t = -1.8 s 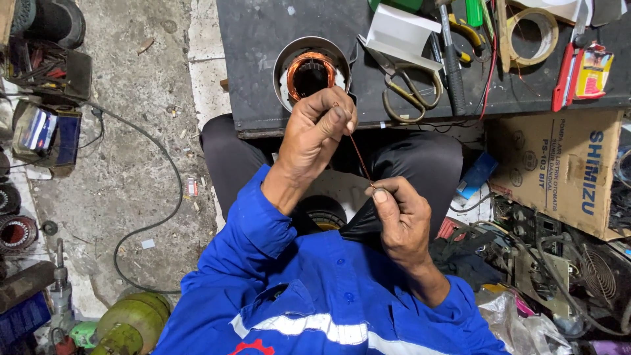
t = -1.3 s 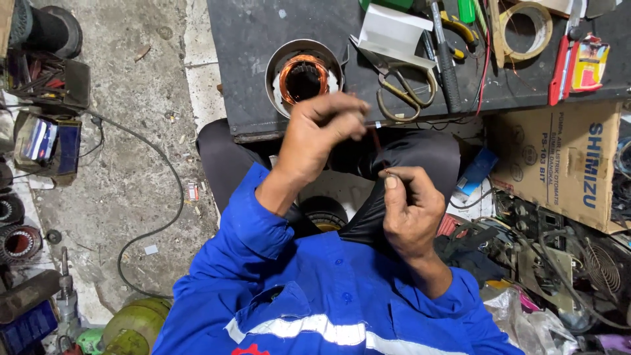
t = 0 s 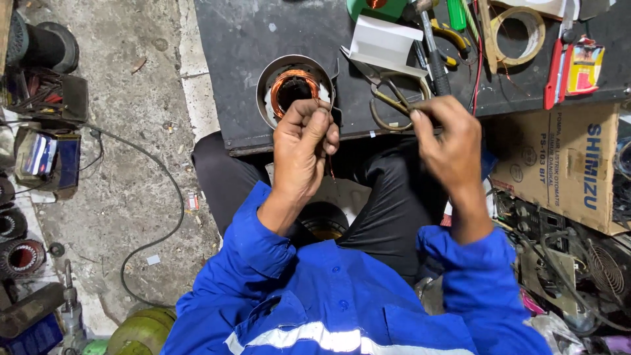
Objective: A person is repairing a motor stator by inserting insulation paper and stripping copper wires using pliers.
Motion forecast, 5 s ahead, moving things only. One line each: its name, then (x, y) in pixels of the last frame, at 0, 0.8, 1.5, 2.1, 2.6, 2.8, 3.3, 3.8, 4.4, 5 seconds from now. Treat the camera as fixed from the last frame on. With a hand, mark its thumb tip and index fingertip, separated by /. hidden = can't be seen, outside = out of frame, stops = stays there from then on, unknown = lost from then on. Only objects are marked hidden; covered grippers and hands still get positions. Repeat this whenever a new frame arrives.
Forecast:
thin copper wire: (329, 163) (326, 108) (311, 107) (307, 115) (304, 116) (308, 119) (330, 142) (328, 147) (318, 135) (335, 140)
yellow and black long-nose pliers: (446, 37) (446, 37) (411, 31) (446, 30) (423, 90) (369, 126) (309, 168) (296, 168) (290, 151) (322, 189)
left hand: (321, 111)/(324, 109) (319, 118)/(323, 112) (307, 117)/(313, 110) (300, 122)/(309, 118) (295, 122)/(304, 118) (300, 124)/(306, 117) (320, 144)/(328, 136) (319, 148)/(326, 145) (311, 138)/(319, 134) (341, 152)/(341, 131)
right hand: (414, 114)/(409, 108) (437, 39)/(437, 31) (426, 43)/(430, 18) (465, 18)/(479, 17) (476, 81)/(469, 61) (411, 116)/(418, 91) (333, 142)/(355, 123) (330, 141)/(340, 132) (342, 132)/(346, 118) (342, 185)/(335, 184)

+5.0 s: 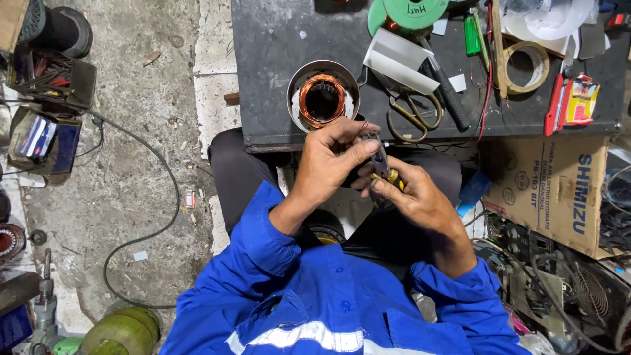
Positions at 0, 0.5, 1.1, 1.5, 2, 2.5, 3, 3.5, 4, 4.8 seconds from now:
thin copper wire: (373, 137) (356, 146) (352, 189) (350, 182) (337, 172) (354, 187) (323, 165) (356, 177) (347, 169) (369, 188)
yellow and black long-nose pliers: (384, 170) (385, 212) (362, 227) (358, 224) (360, 212) (361, 203) (366, 200) (364, 209) (364, 220) (397, 195)
left hand: (379, 148)/(378, 129) (349, 142)/(356, 149) (358, 195)/(353, 189) (350, 185)/(350, 185) (336, 175)/(332, 169) (359, 194)/(353, 181) (322, 162)/(334, 169) (356, 177)/(357, 173) (345, 171)/(348, 167) (364, 189)/(369, 182)
right hand: (371, 182)/(362, 181) (376, 219)/(364, 217) (357, 233)/(344, 236) (356, 232)/(340, 239) (349, 227)/(343, 209) (360, 223)/(361, 181) (368, 224)/(369, 181) (362, 225)/(359, 184) (352, 236)/(344, 214) (366, 197)/(370, 183)

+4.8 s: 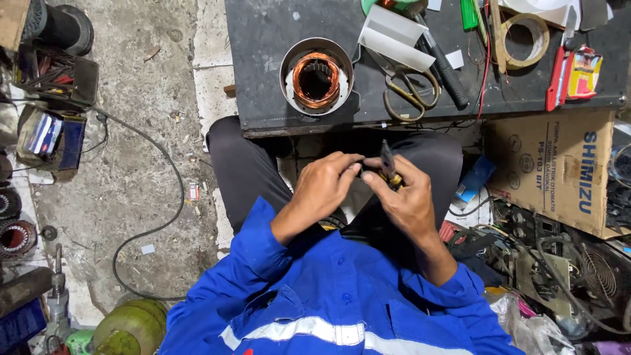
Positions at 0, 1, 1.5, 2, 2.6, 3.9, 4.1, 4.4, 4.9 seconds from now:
thin copper wire: (362, 166) (345, 157) (356, 143) (350, 126) (335, 105) (357, 131) (358, 130) (359, 121) (355, 116)
yellow and black long-nose pliers: (390, 172) (372, 155) (388, 138) (385, 122) (394, 125) (378, 132) (379, 131) (385, 125) (376, 128)
left hand: (357, 167)/(363, 160) (339, 160)/(350, 122) (353, 150)/(359, 121) (344, 126)/(349, 118) (329, 108)/(333, 104) (351, 130)/(357, 132) (352, 131)/(357, 133) (351, 122)/(359, 123) (348, 116)/(355, 108)
right hand: (359, 175)/(363, 161) (347, 161)/(344, 154) (359, 137)/(360, 134) (353, 127)/(359, 129) (367, 125)/(378, 104) (380, 120)/(373, 120) (372, 121)/(371, 118) (372, 115)/(375, 105) (367, 123)/(376, 117)

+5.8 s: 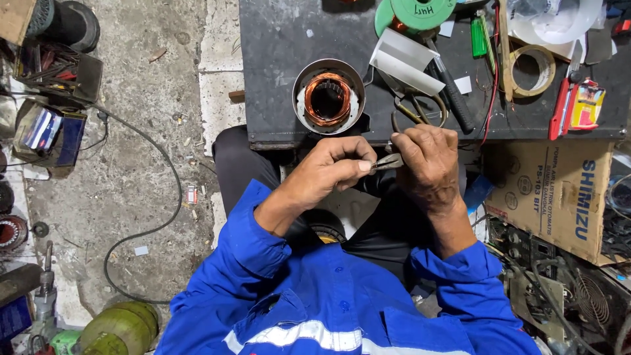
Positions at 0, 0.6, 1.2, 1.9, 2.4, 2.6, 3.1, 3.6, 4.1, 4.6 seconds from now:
thin copper wire: (374, 166) (374, 170) (376, 168) (367, 139) (367, 135) (366, 126) (376, 144) (369, 145) (368, 140) (357, 132)
yellow and black long-nose pliers: (394, 162) (393, 165) (395, 166) (389, 158) (414, 132) (436, 129) (424, 132) (398, 140) (398, 137) (395, 141)
left hand: (370, 166)/(374, 168) (374, 169)/(378, 171) (374, 169)/(376, 171) (366, 145)/(367, 146) (349, 146)/(350, 147) (350, 145)/(352, 146) (366, 152)/(370, 142) (369, 147)/(371, 135) (362, 138)/(370, 137) (343, 115)/(348, 116)
right hand: (399, 141)/(393, 135) (386, 151)/(391, 146) (385, 158)/(389, 153) (379, 150)/(389, 149) (401, 129)/(415, 126) (410, 125)/(411, 118) (387, 126)/(387, 123) (366, 146)/(381, 132) (365, 140)/(379, 126) (365, 148)/(374, 139)

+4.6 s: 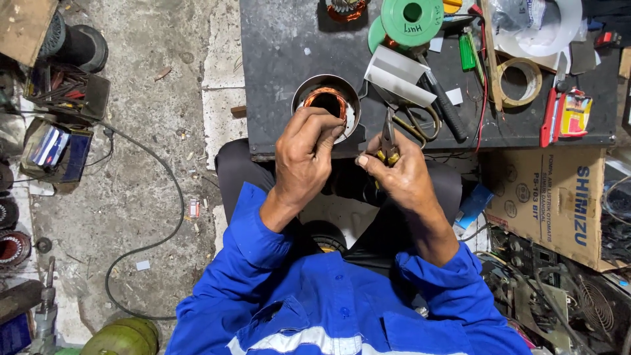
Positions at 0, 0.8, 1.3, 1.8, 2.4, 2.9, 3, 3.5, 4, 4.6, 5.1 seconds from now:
thin copper wire: (352, 141) (366, 137) (368, 155) (352, 117) (356, 100) (354, 97) (356, 96) (359, 92) (361, 88) (385, 110) (385, 113)
yellow and black long-nose pliers: (387, 148) (404, 144) (396, 151) (407, 127) (392, 117) stops
large metal scissors: (405, 109) (405, 109) (405, 109) (405, 109) (405, 109) (403, 109) (403, 110) (415, 109) (436, 122) (399, 143) (399, 144)
left hand: (338, 124)/(343, 125) (342, 127)/(342, 120) (359, 157)/(363, 153) (349, 129)/(352, 124) (355, 112)/(358, 109) (352, 102)/(358, 100) (352, 101)/(358, 98) (354, 102)/(358, 96) (354, 97)/(358, 90) (377, 114)/(380, 111) (381, 117)/(382, 116)
right hand: (361, 156)/(370, 148) (372, 147)/(384, 141) (368, 162)/(378, 151) (397, 143)/(405, 135) (398, 126)/(403, 109) (414, 142)/(416, 120) (414, 139)/(417, 118) (433, 124)/(434, 117) (438, 147)/(453, 136) (382, 159)/(398, 159) (380, 156)/(397, 171)

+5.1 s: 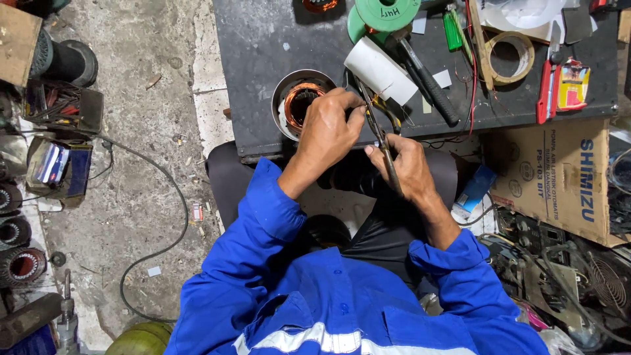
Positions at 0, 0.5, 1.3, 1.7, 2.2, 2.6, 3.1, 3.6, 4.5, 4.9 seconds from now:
thin copper wire: (366, 105) (373, 102) (340, 99) (331, 106) (320, 114) (325, 114) (351, 138) (343, 134) (335, 138) (342, 143)
yellow and black long-nose pliers: (381, 108) (381, 108) (381, 108) (363, 108) (374, 144) (357, 195) (382, 171) (372, 175) (366, 184) (371, 177)
large metal scissors: (380, 136) (388, 137) (424, 80) (422, 91) stops
folded white insulation paper: (381, 71) (381, 71) (381, 71) (381, 71) (377, 73) (361, 85) stops
left hand: (361, 109)/(364, 108) (366, 114)/(369, 117) (333, 113)/(338, 104) (324, 114)/(331, 106) (311, 121)/(319, 111) (318, 121)/(324, 111) (348, 140)/(347, 127) (345, 132)/(341, 124) (332, 118)/(333, 117) (343, 129)/(344, 121)
right hand: (366, 148)/(385, 162) (372, 145)/(385, 162) (426, 104)/(439, 98) (370, 126)/(386, 107) (373, 143)/(381, 151) (336, 171)/(354, 165) (349, 152)/(365, 150) (343, 165)/(360, 162) (338, 174)/(354, 171) (344, 168)/(358, 165)

